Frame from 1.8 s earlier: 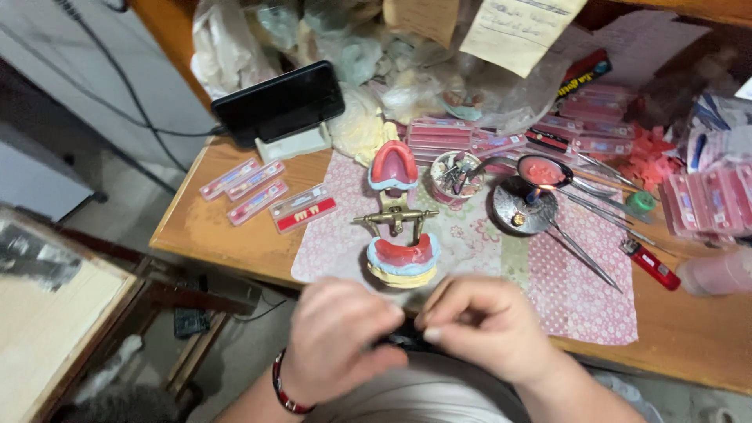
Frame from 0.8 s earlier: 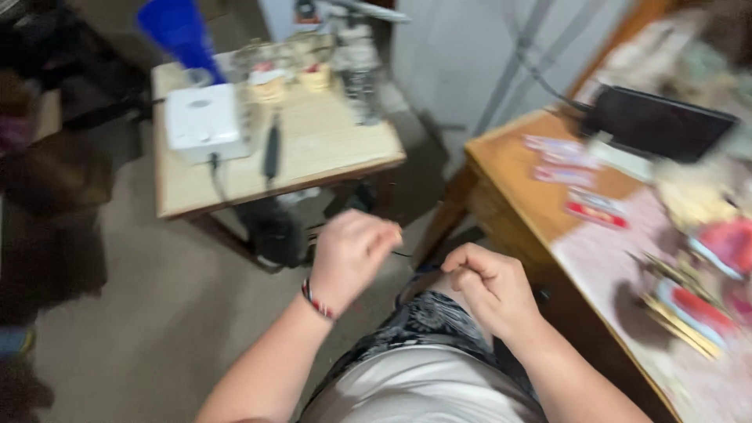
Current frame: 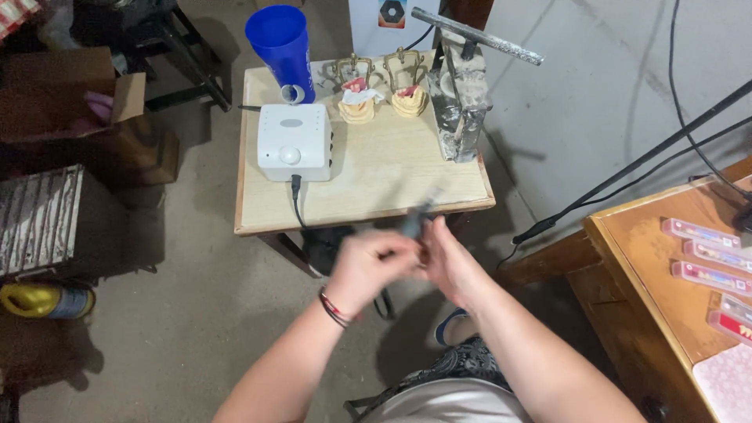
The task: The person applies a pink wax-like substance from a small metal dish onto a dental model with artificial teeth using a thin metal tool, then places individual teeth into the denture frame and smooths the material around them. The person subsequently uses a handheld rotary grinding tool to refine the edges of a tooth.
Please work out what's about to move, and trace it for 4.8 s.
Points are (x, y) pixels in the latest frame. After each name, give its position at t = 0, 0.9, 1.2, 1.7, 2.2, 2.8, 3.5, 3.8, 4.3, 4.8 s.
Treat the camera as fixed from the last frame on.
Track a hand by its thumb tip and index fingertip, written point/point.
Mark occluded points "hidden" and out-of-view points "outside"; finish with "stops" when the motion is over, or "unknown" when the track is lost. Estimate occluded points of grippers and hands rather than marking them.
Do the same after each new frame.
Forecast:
dark rotary grinding handpiece: (415, 223) (510, 273) (517, 283) (519, 304) (511, 298) (511, 295) (515, 298) stops
left hand: (415, 253)/(415, 249) (343, 173)/(339, 178) (445, 206)/(441, 207) (524, 288)/(517, 278) (529, 283)/(522, 277) (516, 279)/(515, 274) (520, 284)/(520, 280) (525, 286)/(523, 284) stops
right hand: (439, 221)/(411, 218) (534, 245)/(497, 260) (521, 273)/(513, 242) (506, 302)/(521, 309) (512, 296)/(515, 307) (509, 288)/(511, 303) (512, 292)/(517, 305) (511, 298)/(518, 309) stops

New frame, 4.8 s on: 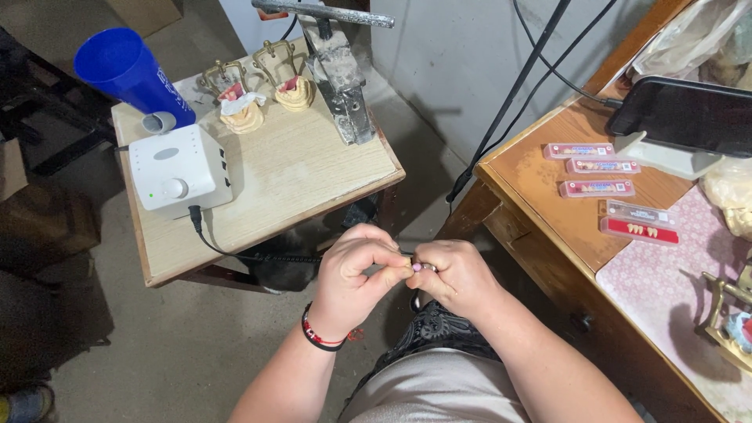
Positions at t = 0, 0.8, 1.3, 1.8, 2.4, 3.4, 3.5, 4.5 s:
dark rotary grinding handpiece: (430, 269) (429, 273) (451, 267) (450, 266) (443, 263) (452, 239) (454, 235) (270, 160)
left hand: (410, 264)/(405, 263) (410, 266)/(407, 264) (408, 258)/(409, 254) (415, 261)/(415, 261) (414, 267)/(414, 261) (228, 196)/(234, 195) (278, 211)/(284, 214) (278, 189)/(273, 189)
right hand: (403, 276)/(425, 279) (404, 276)/(417, 283) (413, 263)/(415, 258) (416, 267)/(419, 263) (419, 265)/(418, 264) (413, 234)/(431, 214) (413, 225)/(436, 205) (653, 392)/(637, 355)

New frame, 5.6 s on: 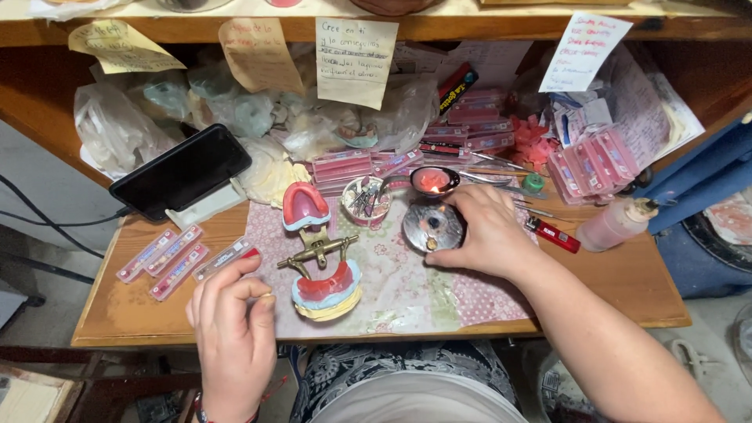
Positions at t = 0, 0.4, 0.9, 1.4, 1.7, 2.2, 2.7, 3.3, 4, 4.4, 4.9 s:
small artificial tooth: (269, 294) (279, 293) (308, 280) (338, 267) (333, 259) (343, 252) (331, 289) stops
left hand: (265, 298)/(267, 293) (273, 295)/(274, 292) (339, 258)/(337, 261) (336, 264)/(330, 264) (338, 263)/(337, 258) (318, 276)/(322, 256) (345, 337)/(307, 250) (346, 339)/(310, 247) (347, 339)/(312, 252) stops
right hand: (429, 264)/(445, 203) (464, 272)/(486, 215) (421, 287)/(420, 278) (342, 268)/(343, 260) (336, 261)/(330, 253) (342, 252)/(342, 249) (332, 289)/(337, 289) (334, 293)/(337, 289) (334, 295)/(335, 291) (333, 293)/(341, 295) (334, 294)/(333, 289)

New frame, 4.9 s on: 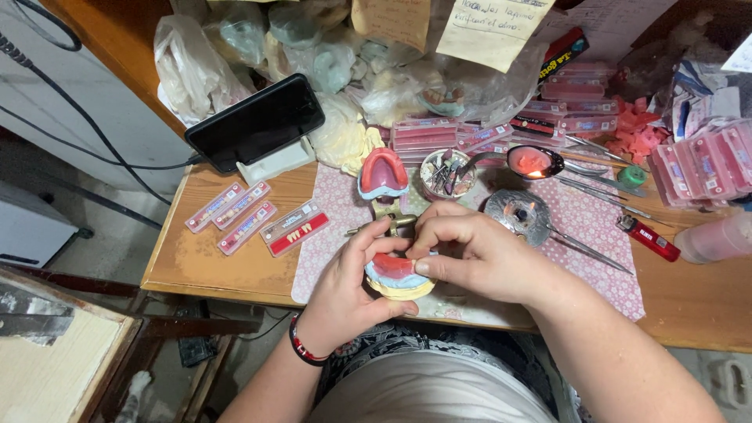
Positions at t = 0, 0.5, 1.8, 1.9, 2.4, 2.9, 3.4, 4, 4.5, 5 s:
thin metal wax carving tool: (589, 251) (589, 251) (589, 251) (589, 251) (585, 252) (581, 252) (549, 242) (582, 248) (581, 252) (576, 271)
left hand: (416, 314)/(387, 222) (415, 314)/(388, 223) (415, 314)/(385, 225) (415, 314)/(385, 225) (413, 316)/(389, 232) (419, 319)/(409, 249) (425, 313)/(415, 252) stops
right hand: (417, 268)/(413, 262) (417, 269)/(412, 262) (414, 269)/(410, 264) (415, 268)/(410, 261) (518, 237)/(518, 219) (594, 258)/(583, 252) (552, 246)/(554, 227) (574, 240)/(558, 226) (571, 243)/(562, 230) (558, 261)/(547, 236)

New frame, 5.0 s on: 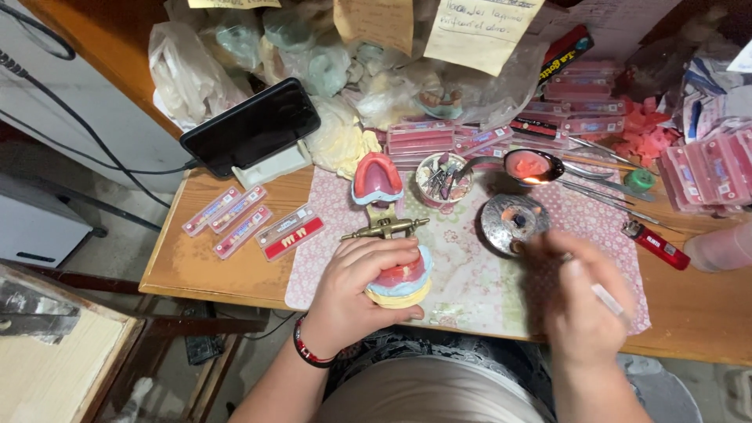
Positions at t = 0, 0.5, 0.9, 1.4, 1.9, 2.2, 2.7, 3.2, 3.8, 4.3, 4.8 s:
thin metal wax carving tool: (582, 276) (483, 312) (483, 311) (479, 307) (483, 304) (485, 303) (477, 313) (458, 331) (483, 313) (465, 325) (454, 325)
right hand: (563, 265)/(552, 239) (443, 298)/(465, 306) (443, 297)/(464, 305) (445, 298)/(465, 303) (447, 295)/(467, 298) (448, 296)/(467, 298) (440, 300)/(461, 305) (428, 304)/(451, 314) (452, 294)/(471, 307) (431, 299)/(452, 313) (425, 300)/(447, 310)

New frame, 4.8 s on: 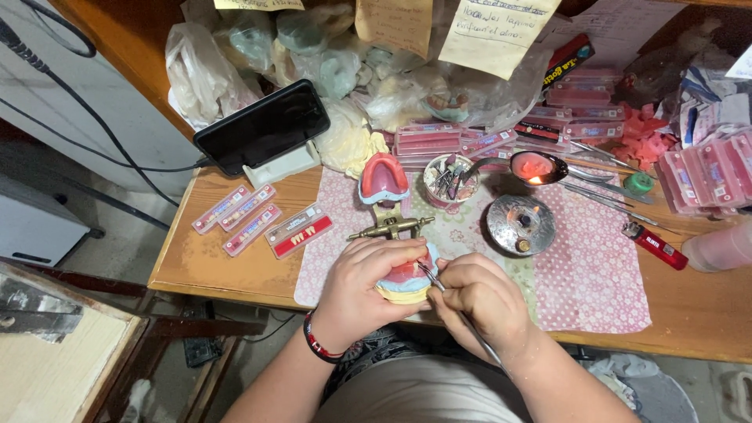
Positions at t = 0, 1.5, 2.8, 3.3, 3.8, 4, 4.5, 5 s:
thin metal wax carving tool: (463, 316) (467, 273) (618, 189) (658, 168) (672, 252) (671, 259) (643, 256) (586, 257)
left hand: (434, 299)/(424, 254) (429, 302)/(412, 258) (432, 304)/(420, 253) (432, 303)/(419, 253) (434, 301)/(417, 248) (431, 299)/(410, 240) (430, 295)/(418, 246) (432, 298)/(419, 246)
right hand: (434, 293)/(455, 302) (425, 263)/(443, 270) (578, 154)/(606, 157) (622, 143)/(603, 129) (664, 224)/(640, 228) (687, 239)/(634, 247) (637, 249)/(603, 233) (587, 243)/(564, 243)

